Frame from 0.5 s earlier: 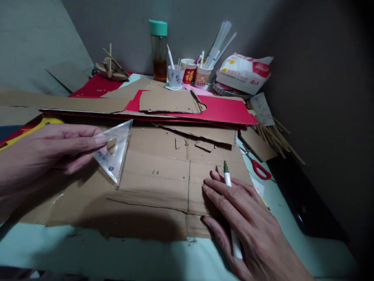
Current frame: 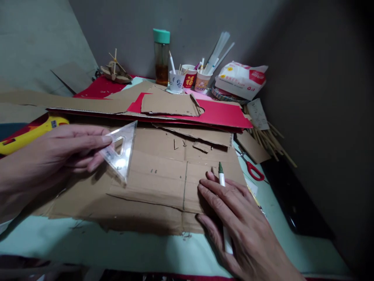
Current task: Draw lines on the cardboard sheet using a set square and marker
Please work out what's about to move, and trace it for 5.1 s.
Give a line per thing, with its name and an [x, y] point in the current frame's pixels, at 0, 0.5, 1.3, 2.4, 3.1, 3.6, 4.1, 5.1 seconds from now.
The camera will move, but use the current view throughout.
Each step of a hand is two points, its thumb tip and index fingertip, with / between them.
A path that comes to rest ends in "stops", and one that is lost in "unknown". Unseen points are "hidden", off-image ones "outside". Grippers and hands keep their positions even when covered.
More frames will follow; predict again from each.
clear plastic set square: [123, 150] [137, 176] [143, 178] stops
left hand: [105, 140]/[108, 145] [130, 157]/[115, 179] [137, 166]/[123, 184] [139, 165]/[117, 189] stops

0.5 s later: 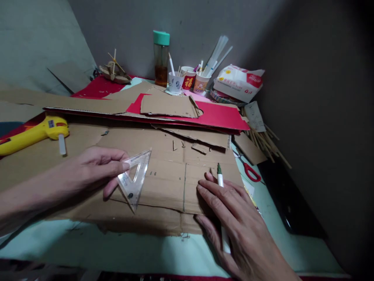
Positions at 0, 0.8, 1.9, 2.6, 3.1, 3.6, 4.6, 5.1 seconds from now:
white marker with green tip: [223, 208] [223, 208] [223, 208] [222, 209] [222, 208] [222, 208] [223, 208] [270, 233]
left hand: [129, 158]/[113, 180] [135, 166]/[121, 185] [138, 166]/[115, 190] [138, 166]/[114, 190] [142, 168]/[114, 191] [139, 168]/[112, 192] [141, 167]/[114, 192] [138, 166]/[113, 191]
right hand: [201, 212]/[195, 189] [202, 211]/[196, 188] [202, 212]/[196, 190] [202, 213]/[196, 190] [201, 212]/[195, 190] [198, 213]/[196, 191] [199, 215]/[195, 191] [242, 222]/[235, 200]

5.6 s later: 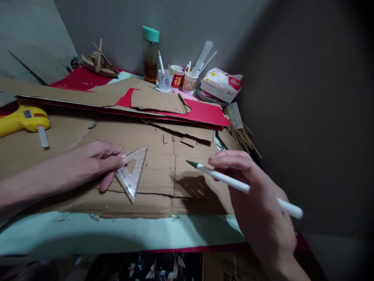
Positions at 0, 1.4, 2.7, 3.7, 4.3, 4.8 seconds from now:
white marker with green tip: [243, 187] [177, 149] [173, 167] [172, 176] [172, 172] [174, 167]
left hand: [130, 157]/[102, 182] [132, 158]/[109, 180] [132, 158]/[111, 181] [132, 160]/[108, 182] [131, 158]/[106, 181] [130, 155]/[104, 181]
right hand: [250, 176]/[213, 170] [165, 147]/[166, 150] [159, 168]/[165, 176] [156, 181]/[163, 186] [158, 176]/[166, 181] [164, 167]/[172, 172]

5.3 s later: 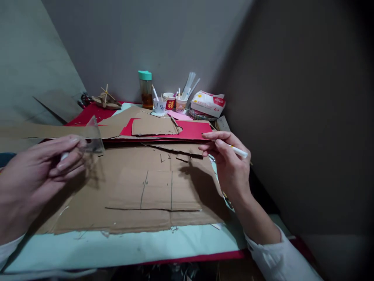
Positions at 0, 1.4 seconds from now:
clear plastic set square: [93, 139] [159, 208]
white marker with green tip: [233, 149] [187, 201]
right hand: [213, 139]/[207, 138] [181, 231]/[161, 215]

